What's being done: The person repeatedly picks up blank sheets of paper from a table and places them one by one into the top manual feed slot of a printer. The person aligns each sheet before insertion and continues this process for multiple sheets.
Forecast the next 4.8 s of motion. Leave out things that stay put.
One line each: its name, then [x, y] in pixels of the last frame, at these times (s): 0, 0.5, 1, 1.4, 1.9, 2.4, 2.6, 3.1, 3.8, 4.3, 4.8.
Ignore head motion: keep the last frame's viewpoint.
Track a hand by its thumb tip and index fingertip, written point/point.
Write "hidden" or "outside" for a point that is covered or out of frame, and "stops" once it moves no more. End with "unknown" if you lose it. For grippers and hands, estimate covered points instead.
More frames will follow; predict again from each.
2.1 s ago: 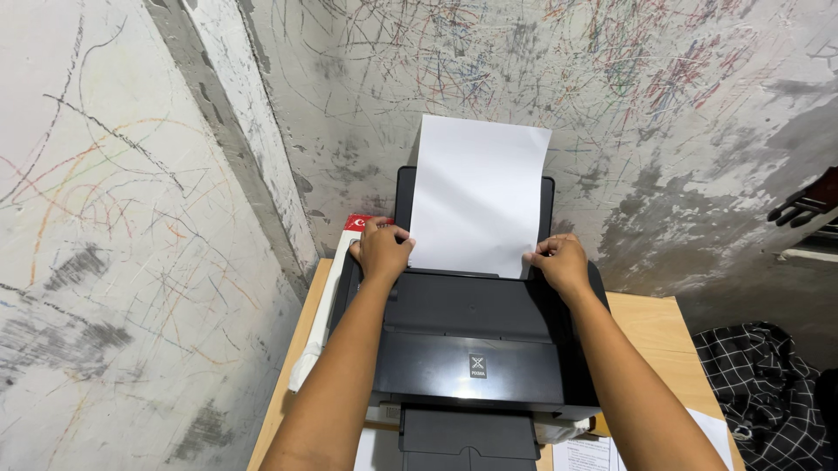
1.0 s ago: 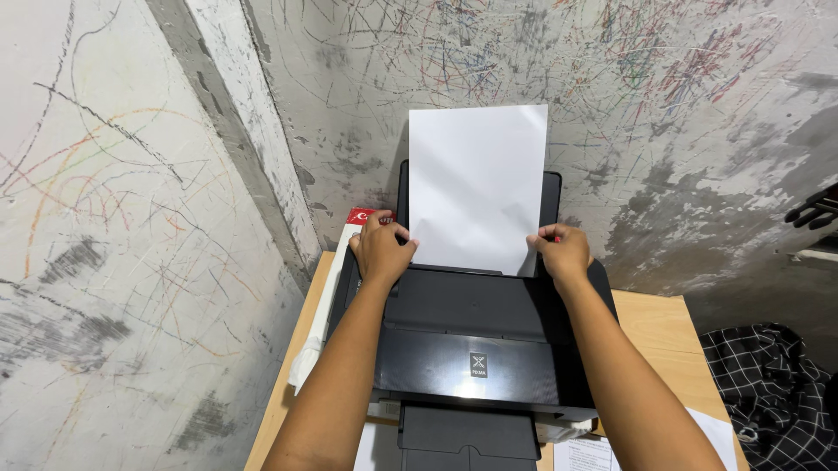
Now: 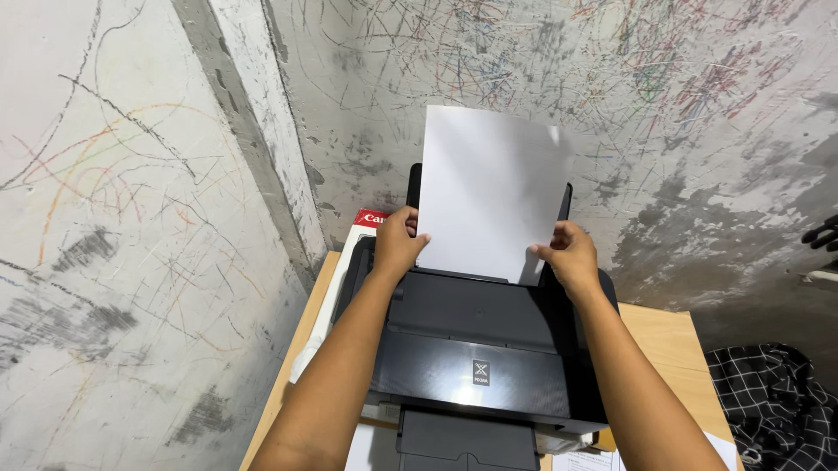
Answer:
white paper sheet: [490, 196] [493, 198] [492, 194] [493, 195] [494, 215] [490, 226] [493, 201] [484, 200] [494, 196] [494, 194] [486, 191]
right hand: [533, 247]/[540, 235] [534, 253]/[542, 251] [534, 248]/[543, 246] [531, 260]/[543, 254] [532, 261]/[540, 254] [533, 253]/[546, 261] [532, 255]/[547, 263] [530, 255]/[543, 253] [530, 271]/[544, 266] [527, 274]/[541, 266] [528, 257]/[541, 261]

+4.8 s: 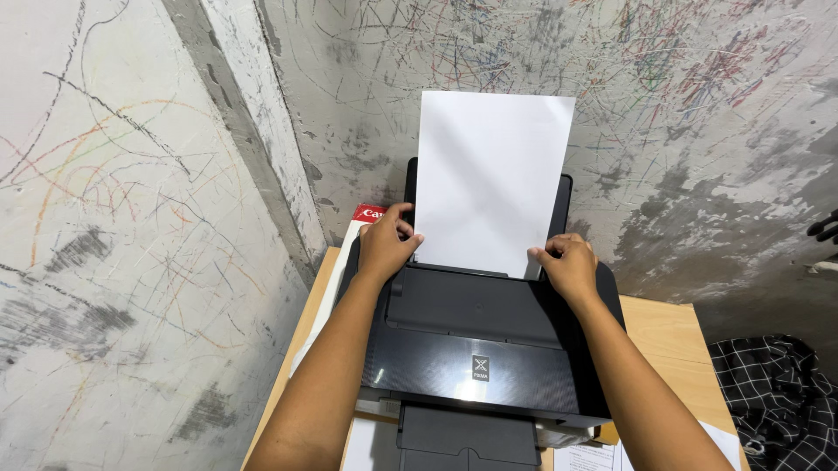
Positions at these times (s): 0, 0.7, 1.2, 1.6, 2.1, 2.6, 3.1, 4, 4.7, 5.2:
white paper sheet: [488, 186] [493, 194] [493, 191] [488, 191] [490, 191] [493, 190] [483, 194] [464, 189] stops
white paper sheet: [720, 445] [720, 445] [720, 445] [720, 445] [720, 445] [720, 445] [720, 445] [720, 445] outside outside
left hand: [423, 239]/[410, 209] [419, 246]/[412, 241] [419, 247]/[414, 247] [419, 239]/[412, 238] [414, 233]/[411, 234] [426, 233]/[418, 185] [436, 199]/[428, 156] [691, 380]/[677, 322] outside outside
right hand: [531, 253]/[544, 256] [530, 261]/[547, 263] [527, 264]/[543, 267] [529, 258]/[544, 259] [540, 240]/[548, 238] [542, 233]/[573, 199] [535, 203]/[556, 165] [713, 367]/[711, 350] outside outside

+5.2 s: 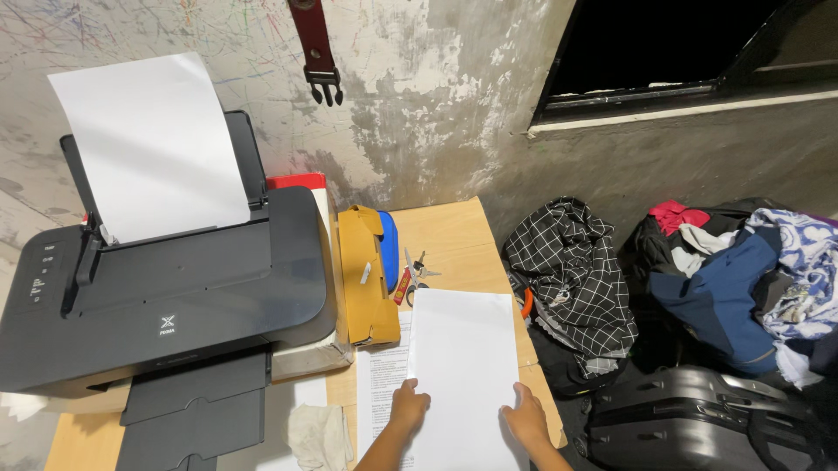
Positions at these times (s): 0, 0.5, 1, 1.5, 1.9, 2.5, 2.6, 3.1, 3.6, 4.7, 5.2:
white paper sheet: [463, 377] [475, 379] [482, 381] [480, 381] [478, 378] [467, 341] [462, 340] [255, 272] [118, 182] [102, 118] [116, 131]
left hand: [426, 400]/[412, 381] [438, 398]/[427, 379] [441, 399]/[427, 377] [437, 411]/[425, 390] [423, 383]/[424, 391] [398, 374]/[401, 350] [389, 369]/[392, 346] [237, 299]/[241, 279] [96, 216]/[105, 229] [71, 166]/[73, 167] [83, 191]/[79, 188]
right hand: [504, 409]/[520, 385] [503, 407]/[518, 381] [514, 400]/[519, 395] [516, 394]/[510, 388] [517, 388]/[517, 391] [504, 372]/[506, 365] [500, 356]/[500, 350] [376, 240]/[378, 226] [231, 180]/[237, 168] [191, 139]/[191, 127] [198, 162]/[208, 157]

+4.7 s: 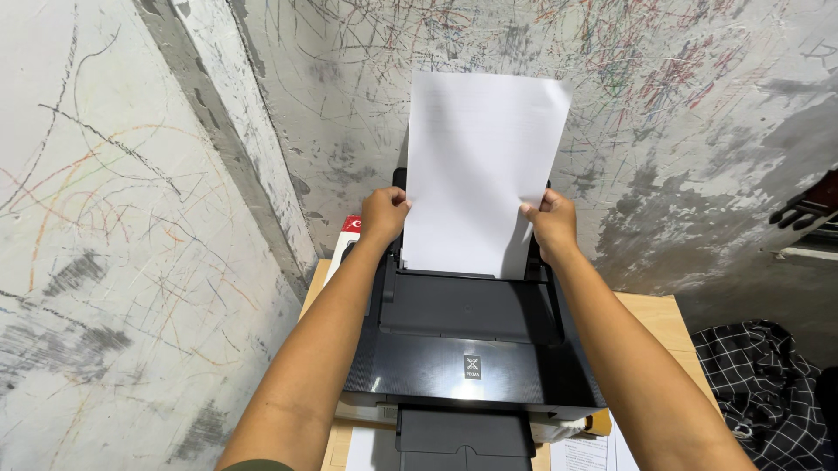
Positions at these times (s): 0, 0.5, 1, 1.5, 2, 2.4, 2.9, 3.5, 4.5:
white paper sheet: [478, 178] [472, 188] [466, 191] [468, 194] [464, 197] [467, 200] [466, 197] [459, 199] [459, 199]
left hand: [409, 203]/[405, 202] [405, 224]/[399, 220] [403, 230]/[398, 224] [403, 238]/[398, 231] [400, 242]/[393, 226] [398, 242]/[389, 221] [403, 237]/[392, 217] [510, 318]/[487, 284] [667, 460]/[670, 409]
right hand: [522, 206]/[522, 195] [516, 226]/[522, 223] [521, 230]/[527, 230] [520, 239]/[523, 238] [520, 239]/[526, 239] [521, 239]/[526, 244] [527, 236]/[530, 236] [547, 320]/[570, 284] outside/[677, 462]

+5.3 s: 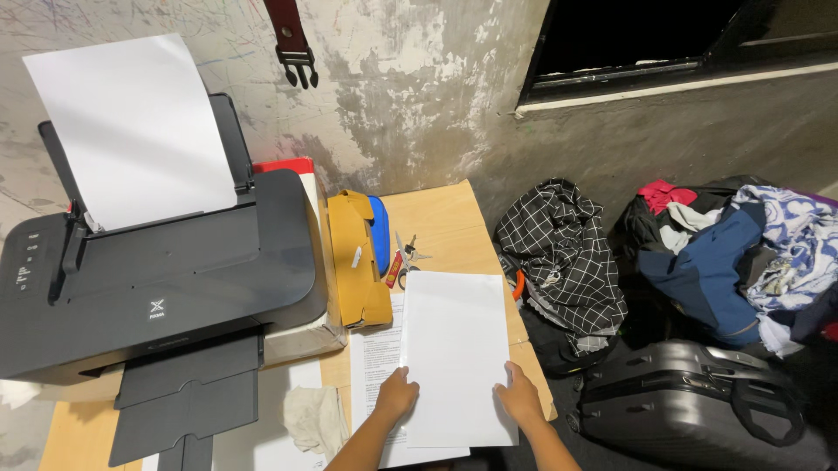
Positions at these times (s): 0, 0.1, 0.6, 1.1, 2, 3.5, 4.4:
left hand: [413, 385]/[403, 369] [415, 384]/[404, 368] [420, 384]/[408, 366] [421, 391]/[414, 368] [431, 371]/[428, 360] [428, 354]/[427, 356] [429, 356]/[426, 353]
right hand: [497, 387]/[511, 363] [497, 387]/[510, 363] [494, 386]/[501, 367] [502, 386]/[509, 374] [429, 361]/[426, 361] [437, 363]/[436, 355] [435, 364]/[434, 354]

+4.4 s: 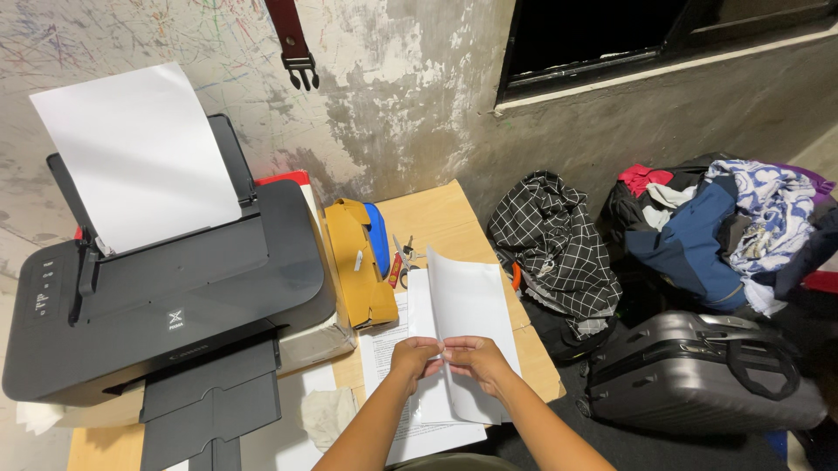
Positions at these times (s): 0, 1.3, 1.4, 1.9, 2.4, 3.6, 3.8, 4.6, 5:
white paper sheet: [471, 330] [461, 340] [459, 341] [458, 326] [418, 253] [86, 126] [86, 120] [111, 131] [125, 144]
left hand: [441, 346]/[438, 345] [435, 339]/[438, 331] [437, 335]/[442, 330] [414, 319]/[407, 299] [362, 268]/[363, 243] [47, 188]/[48, 184] [37, 175]/[37, 169] [50, 177]/[51, 172] [73, 198]/[69, 190]
right hand: [447, 352]/[445, 344] [489, 356]/[496, 364] [490, 355]/[493, 369] [500, 334]/[499, 333] [470, 270]/[471, 263] [172, 154]/[176, 148] [168, 147]/[172, 140] [179, 166]/[179, 158] [196, 180]/[203, 176]

